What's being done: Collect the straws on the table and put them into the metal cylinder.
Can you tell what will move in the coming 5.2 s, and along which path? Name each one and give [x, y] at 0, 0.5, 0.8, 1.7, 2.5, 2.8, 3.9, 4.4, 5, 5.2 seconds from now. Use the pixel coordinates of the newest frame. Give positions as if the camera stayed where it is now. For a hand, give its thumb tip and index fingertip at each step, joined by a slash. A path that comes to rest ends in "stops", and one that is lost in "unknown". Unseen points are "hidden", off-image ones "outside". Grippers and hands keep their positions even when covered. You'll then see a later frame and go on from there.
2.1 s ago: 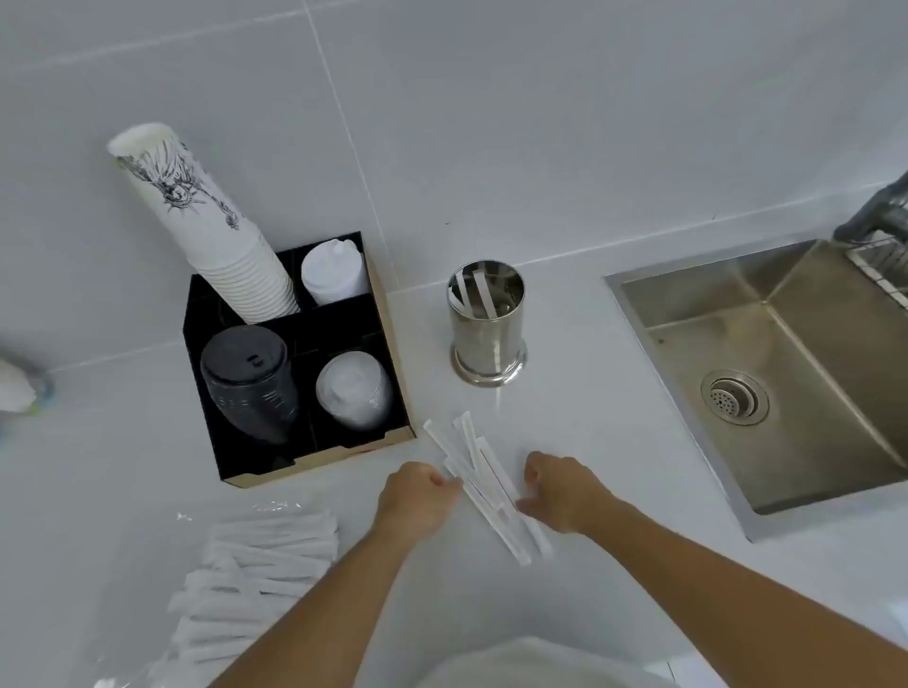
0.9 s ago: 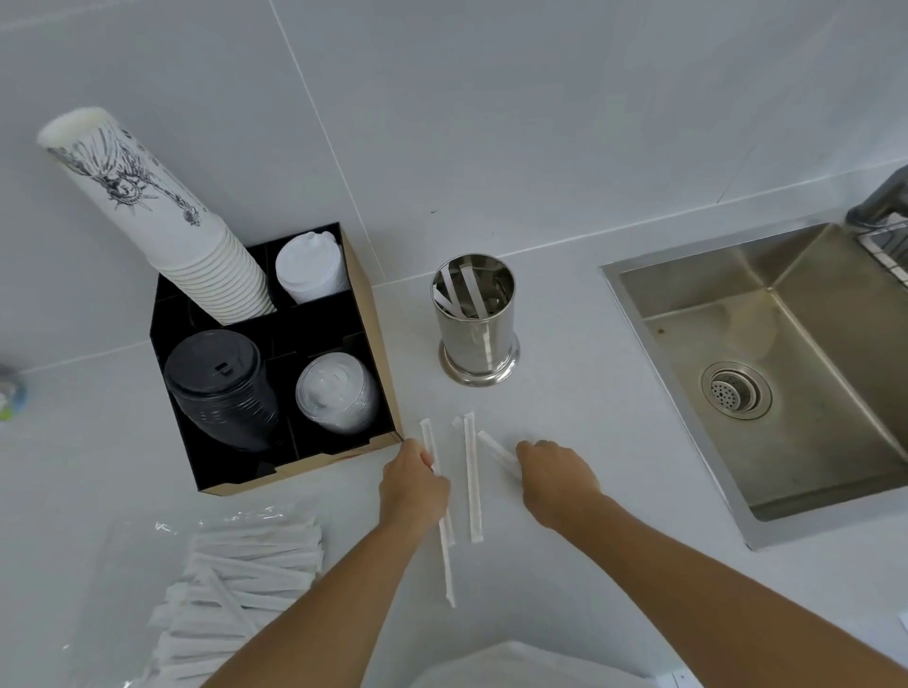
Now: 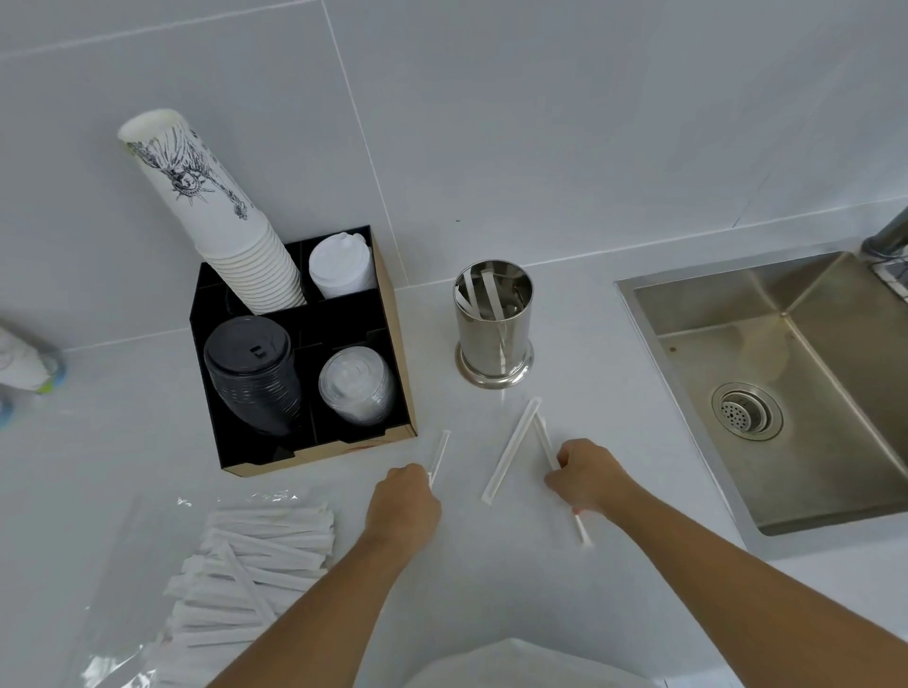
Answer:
small bunch of paper-wrapped straws: [504, 468] [503, 465] [501, 457] [506, 456] [508, 454] [493, 455] [476, 431] [451, 418] [466, 416] [483, 438]
left hand: [424, 491]/[422, 494] [467, 460]/[466, 469] [489, 445]/[487, 451] [494, 450]/[508, 441] [493, 456]/[515, 446] [483, 459]/[501, 450] [477, 399]/[485, 417] [467, 375]/[462, 408] [500, 407]/[490, 428] [511, 435]/[499, 439]
right hand: [559, 479]/[557, 481] [551, 481]/[543, 480] [535, 485]/[525, 476] [517, 456]/[519, 458] [501, 456]/[515, 465] [523, 466]/[521, 465] [488, 454]/[488, 470] [487, 488]/[489, 487] [481, 468]/[478, 455] [481, 464]/[480, 463]

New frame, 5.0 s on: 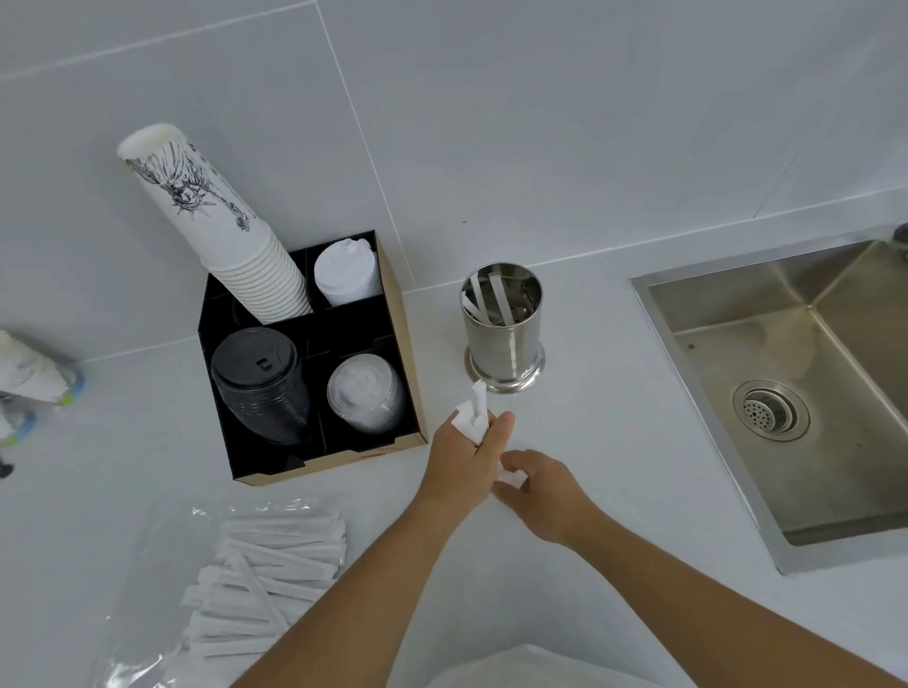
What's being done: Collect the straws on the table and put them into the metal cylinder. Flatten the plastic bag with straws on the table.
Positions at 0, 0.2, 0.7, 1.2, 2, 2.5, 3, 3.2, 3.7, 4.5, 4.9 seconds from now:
small bunch of paper-wrapped straws: [475, 426] [493, 447] [499, 449] [484, 402] [483, 264] [475, 298] [470, 302] [466, 303] hidden hidden hidden
clear plastic bag of wrapped straws: [244, 593] [244, 593] [244, 593] [244, 593] [244, 593] [244, 593] [244, 593] [244, 593] [244, 593] [244, 593] [226, 631]
left hand: [510, 416]/[500, 437] [522, 445]/[510, 449] [514, 449]/[510, 450] [495, 396]/[486, 402] [485, 229]/[490, 238] [465, 288]/[471, 291] [436, 304]/[440, 305] [387, 334]/[399, 335] [206, 544]/[227, 539] [123, 613]/[117, 622] [136, 612]/[130, 623]
right hand: [492, 478]/[489, 463] [492, 474]/[491, 471] [499, 466]/[509, 486] [487, 426]/[514, 454] [492, 287]/[528, 296] [484, 309]/[490, 320] [522, 290]/[530, 306] [527, 282]/[515, 291] [444, 414]/[431, 426] [325, 608]/[329, 612] [323, 614]/[328, 624]

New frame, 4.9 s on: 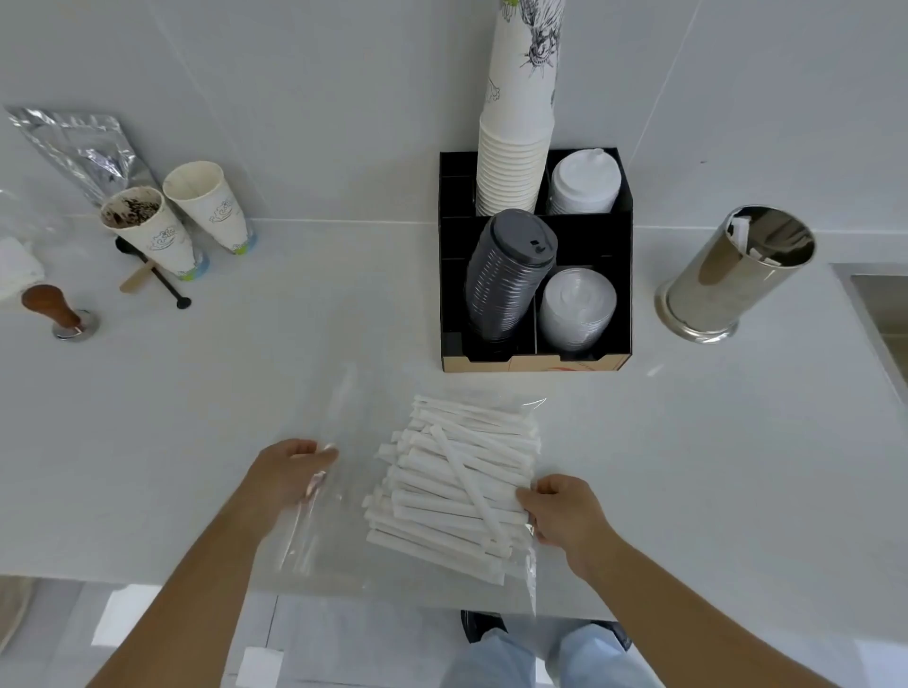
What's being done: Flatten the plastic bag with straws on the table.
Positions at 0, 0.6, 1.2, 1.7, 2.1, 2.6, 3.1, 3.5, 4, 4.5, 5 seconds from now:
clear plastic bag of wrapped straws: [428, 489] [491, 496] [680, 513] [749, 495] [753, 493] [746, 496] [751, 497] [752, 498] [776, 512] [773, 513] [769, 512]
left hand: [336, 455]/[328, 463] [384, 471]/[384, 484] [557, 482]/[560, 493] [649, 471]/[624, 427] [705, 471]/[678, 420] [663, 467]/[644, 414] [650, 414]/[642, 372] [634, 403]/[643, 386] [665, 393]/[656, 385] [657, 386]/[645, 377] [647, 383]/[638, 374]
right hand: [520, 496]/[532, 505] [594, 493]/[605, 506] [787, 509]/[798, 522] [888, 507]/[890, 487] [783, 468]/[779, 430] [746, 474]/[742, 438] [748, 461]/[741, 425] [682, 428]/[684, 389] [707, 449]/[708, 417] stops

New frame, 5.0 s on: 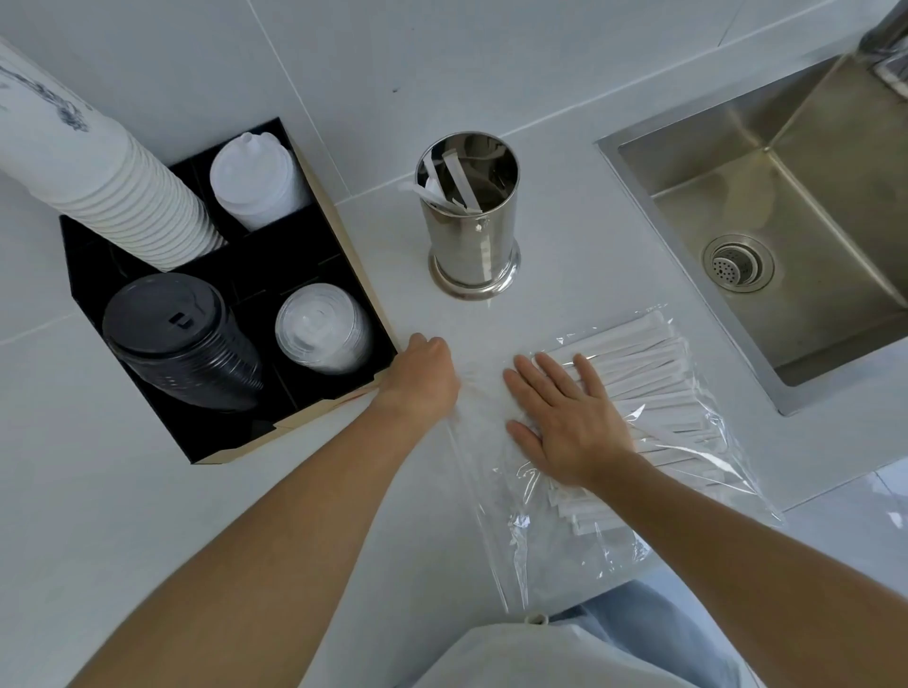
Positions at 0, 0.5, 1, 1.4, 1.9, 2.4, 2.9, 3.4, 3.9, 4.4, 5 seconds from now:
clear plastic bag of wrapped straws: [599, 451] [602, 451] [600, 451] [600, 451] [599, 449] [607, 449] [607, 452] [593, 451] [583, 448] [582, 448] [571, 444]
left hand: [445, 371]/[436, 363] [428, 376]/[428, 366] [433, 376]/[434, 380] [434, 380]/[441, 390] [444, 391]/[447, 398] [452, 392]/[438, 408] [454, 419]/[450, 409] [425, 428]/[429, 425] [413, 461]/[417, 462] [415, 493]/[421, 480] [418, 517]/[405, 518]
right hand: [514, 420]/[515, 376] [516, 420]/[515, 375] [515, 420]/[514, 374] [515, 419]/[514, 374] [514, 420]/[514, 375] [501, 431]/[511, 376] [491, 464]/[507, 394] [535, 449]/[533, 393] stops

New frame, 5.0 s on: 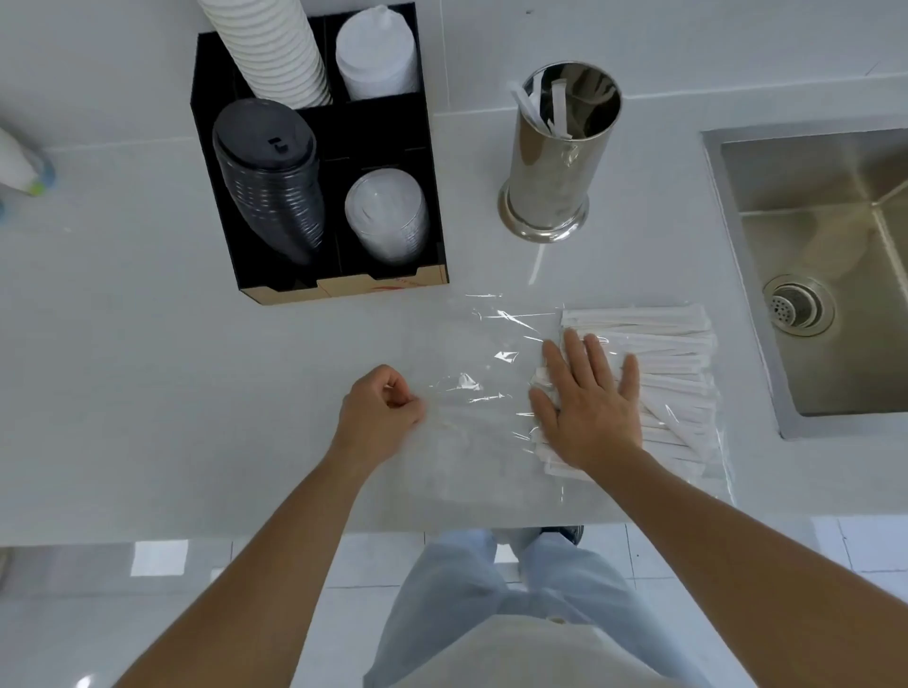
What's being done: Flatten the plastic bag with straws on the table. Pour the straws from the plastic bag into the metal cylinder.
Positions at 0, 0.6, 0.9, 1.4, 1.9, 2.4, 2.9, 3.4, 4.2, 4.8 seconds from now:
clear plastic bag of wrapped straws: [575, 400] [595, 413] [596, 411] [594, 408] [594, 411] [592, 373] [572, 298] [549, 187] [589, 106] [606, 14]
left hand: [416, 411]/[407, 404] [433, 453]/[438, 450] [485, 486]/[472, 467] [597, 517]/[587, 523] [585, 500]/[595, 509] [566, 453]/[580, 457] [529, 374]/[541, 374] [470, 266]/[516, 235] [559, 176]/[594, 122] outside/[621, 27]
right hand: [538, 388]/[553, 343] [587, 364]/[577, 327] [622, 335]/[608, 292] [622, 302]/[619, 304] [644, 299]/[646, 308] [686, 268]/[692, 278] [718, 127]/[720, 140] outside unknown

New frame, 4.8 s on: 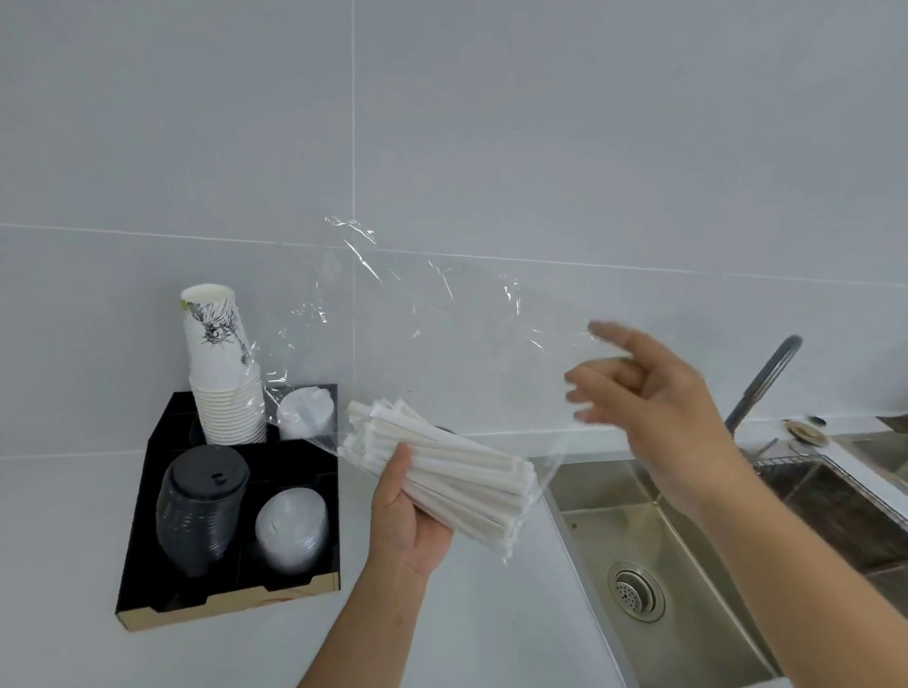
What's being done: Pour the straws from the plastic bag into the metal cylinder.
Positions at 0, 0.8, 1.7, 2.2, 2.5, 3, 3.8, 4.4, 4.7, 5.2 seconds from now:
clear plastic bag of wrapped straws: [433, 433] [542, 447] [583, 452] [583, 449] [571, 436] [557, 427] [542, 422] [530, 413] [524, 410] [508, 403]
left hand: [425, 439]/[446, 428] [488, 432]/[518, 426] [471, 459]/[501, 447] [474, 456]/[482, 451] [459, 444]/[492, 446] [487, 425]/[518, 418] [477, 429]/[508, 420] [472, 431]/[499, 418] [469, 434]/[496, 419] [459, 434]/[480, 424]
right hand: [570, 378]/[581, 332] [627, 406]/[614, 423] [671, 402]/[654, 418] [662, 396]/[644, 411] [636, 371]/[621, 386] [620, 359]/[606, 377] [598, 356]/[590, 379] [584, 351]/[578, 372] [576, 343]/[567, 363] [550, 328]/[545, 349]

